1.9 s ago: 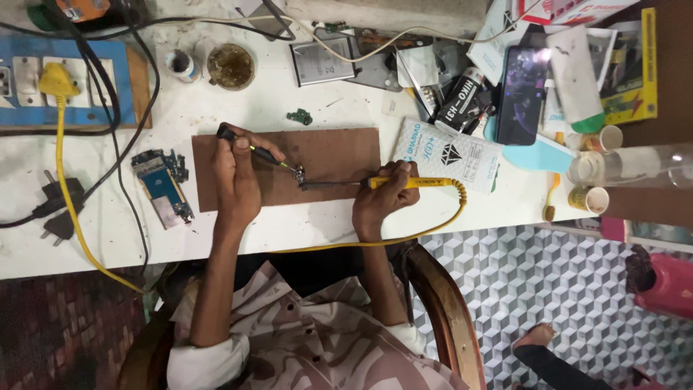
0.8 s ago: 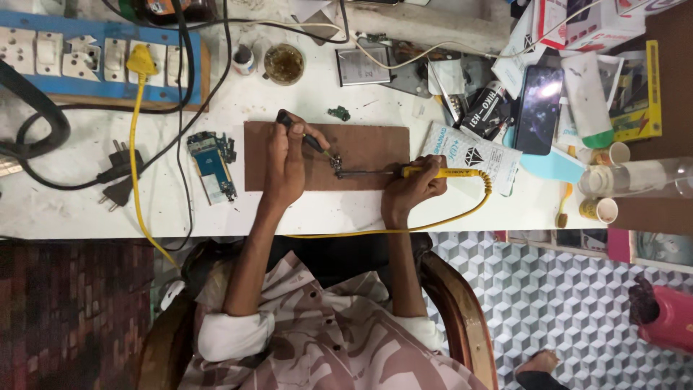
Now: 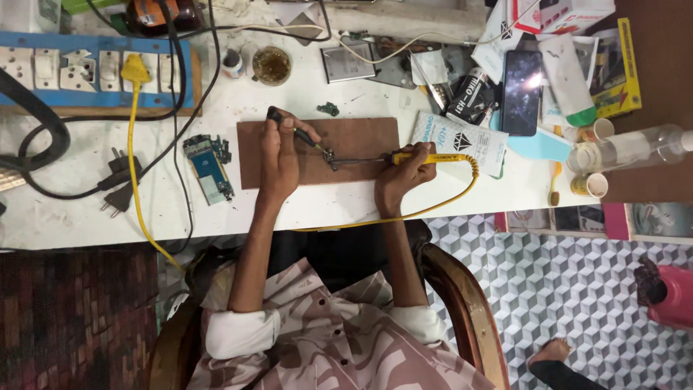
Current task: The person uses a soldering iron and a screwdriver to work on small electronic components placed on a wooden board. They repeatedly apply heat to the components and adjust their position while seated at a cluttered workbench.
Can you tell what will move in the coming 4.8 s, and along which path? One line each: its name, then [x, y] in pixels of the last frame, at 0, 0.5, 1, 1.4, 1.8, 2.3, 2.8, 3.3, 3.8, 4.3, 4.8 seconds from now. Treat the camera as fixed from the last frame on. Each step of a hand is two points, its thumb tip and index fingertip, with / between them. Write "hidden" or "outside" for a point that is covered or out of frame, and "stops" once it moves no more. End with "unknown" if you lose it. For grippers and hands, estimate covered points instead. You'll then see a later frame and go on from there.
black and yellow-green screwdriver: [298, 132] [298, 130] [301, 130] [295, 132] [296, 131] [297, 131] [296, 131] [294, 134] [292, 133] [301, 154] hidden
left hand: [288, 117]/[298, 126] [288, 116]/[296, 126] [289, 115]/[297, 127] [283, 115]/[296, 126] [286, 116]/[300, 124] [288, 116]/[303, 124] [287, 115]/[303, 124] [283, 117]/[301, 124] [283, 118]/[300, 119] [292, 159]/[313, 138] [307, 136]/[329, 113]
right hand: [428, 148]/[406, 155] [427, 146]/[408, 154] [431, 143]/[413, 154] [434, 146]/[418, 153] [434, 148]/[414, 152] [435, 147]/[415, 148] [435, 147]/[418, 146] [444, 149]/[421, 153] [439, 146]/[420, 153] stops

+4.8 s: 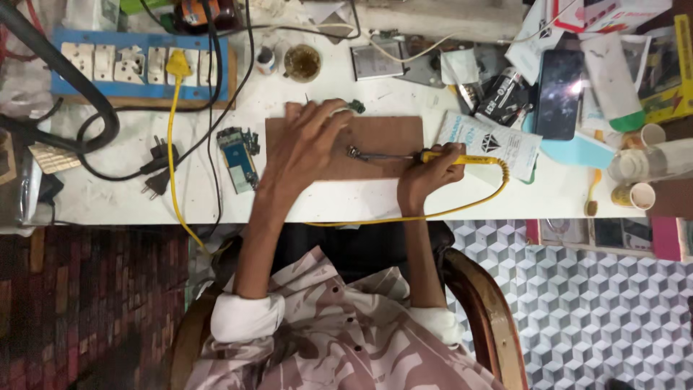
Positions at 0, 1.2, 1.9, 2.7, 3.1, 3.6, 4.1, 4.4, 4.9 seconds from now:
yellow soldering iron: [440, 157] [432, 159] [429, 157] [443, 149] [441, 154] [445, 153] [443, 152] [451, 147] [456, 148]
black and yellow-green screwdriver: hidden [301, 113] [301, 113] [301, 113] [267, 112] [276, 115] [321, 149] [338, 145] [335, 140]
left hand: [328, 133]/[349, 111] outside outside [308, 122]/[283, 102] [297, 133]/[287, 112] [274, 136]/[267, 128] [322, 161]/[320, 160] [348, 153]/[340, 133] [342, 145]/[336, 137]
right hand: [458, 145]/[439, 153] [449, 145]/[427, 154] [451, 148]/[430, 150] [462, 144]/[439, 151] [466, 143]/[442, 148] [469, 144]/[445, 148] [470, 141]/[448, 147] [474, 141]/[451, 145] [478, 146]/[459, 147]

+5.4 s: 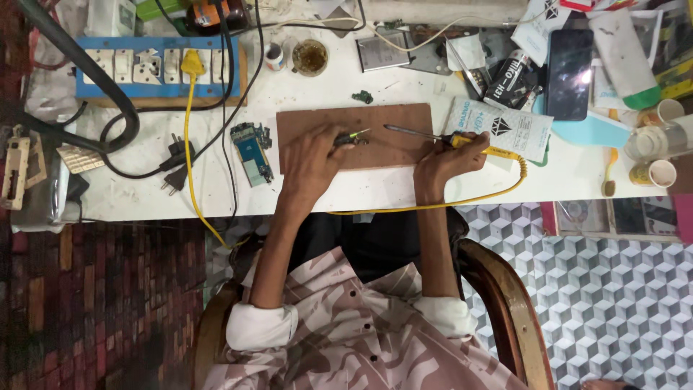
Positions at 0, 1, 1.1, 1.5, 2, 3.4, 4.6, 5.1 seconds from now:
yellow soldering iron: [466, 143] [440, 85] [433, 75] [383, 77] [409, 94] [363, 77] stops
black and yellow-green screwdriver: [343, 139] [305, 102] [299, 103] [263, 102] [267, 103] [273, 110] [263, 116] [261, 117]
left hand: [351, 145]/[345, 130] [322, 109]/[317, 89] [315, 109]/[310, 91] [288, 114]/[281, 97] [291, 111]/[284, 96] [299, 115]/[291, 100] [289, 124]/[281, 112] [288, 122]/[279, 109]
right hand: [492, 134]/[470, 139] [457, 83]/[443, 85] [443, 72]/[436, 70] [380, 82]/[383, 70] [406, 91]/[409, 85] [356, 83]/[353, 68] [351, 86]/[356, 63] [352, 84]/[354, 61]

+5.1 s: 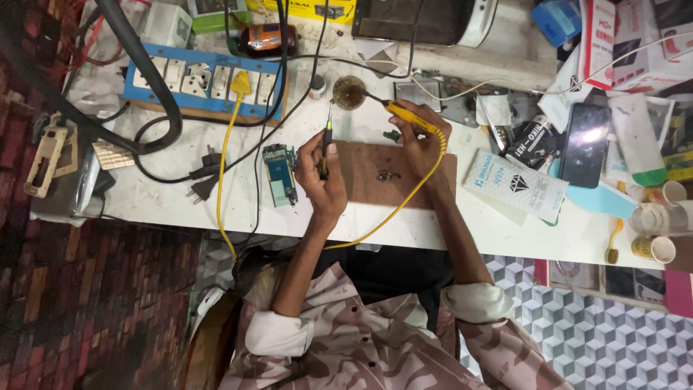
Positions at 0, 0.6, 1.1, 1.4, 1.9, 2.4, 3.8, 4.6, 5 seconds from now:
yellow soldering iron: [403, 113] [398, 120] [494, 151] [501, 154] [504, 153] [491, 161] [481, 163] [488, 168] [483, 164]
black and yellow-green screwdriver: [327, 141] [329, 143] [347, 156] [354, 153] [368, 133] [365, 141] [368, 146] stops
left hand: [333, 145]/[325, 131] [336, 148]/[325, 139] [361, 156]/[355, 146] [358, 156]/[352, 147] [348, 122]/[363, 127] [344, 128]/[357, 132] [356, 134]/[367, 140] stops
right hand: [393, 118]/[398, 98] [394, 123]/[393, 105] [500, 155]/[492, 140] [517, 150]/[501, 148] [517, 151]/[497, 147] [500, 154]/[482, 158] [498, 157]/[475, 157] [498, 167]/[482, 161] [493, 160]/[481, 159]

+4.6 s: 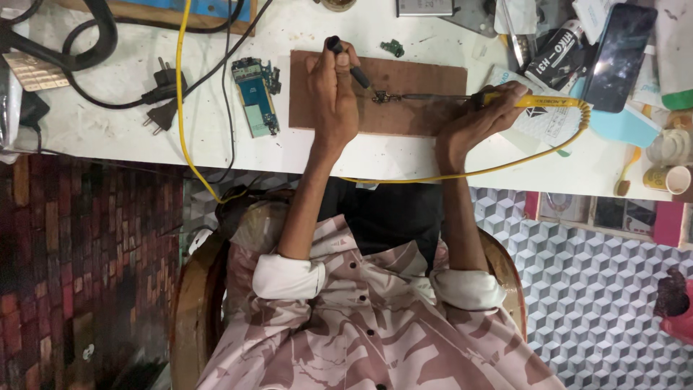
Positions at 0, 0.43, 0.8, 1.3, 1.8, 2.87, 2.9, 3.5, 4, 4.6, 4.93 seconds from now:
yellow soldering iron: [500, 100] [495, 95] [492, 95] [491, 96] [487, 96] [489, 82] [488, 81] [468, 69] [456, 87] [462, 92] [462, 100]
right hand: [514, 99]/[493, 90] [509, 90]/[492, 88] [507, 87]/[494, 84] [506, 89]/[497, 82] [507, 87]/[493, 85] [497, 70]/[492, 57] [496, 69]/[490, 58] [459, 53]/[459, 64] [442, 78]/[444, 77] [452, 82]/[457, 79] [450, 87]/[465, 82]

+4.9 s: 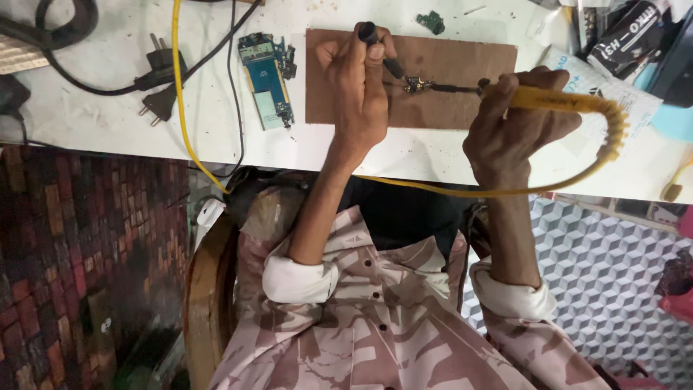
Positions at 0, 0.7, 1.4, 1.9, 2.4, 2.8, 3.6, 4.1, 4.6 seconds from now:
yellow soldering iron: [520, 96] [536, 101] [582, 146] [559, 103] [570, 146] [597, 160] [548, 86] [530, 93] [517, 77]
right hand: [507, 81]/[526, 75] [519, 91]/[541, 77] [624, 143]/[587, 139] [588, 95]/[554, 120] [602, 124]/[581, 137] [656, 174]/[610, 159] [578, 78]/[545, 74] [555, 79]/[531, 79] [507, 60]/[490, 76]

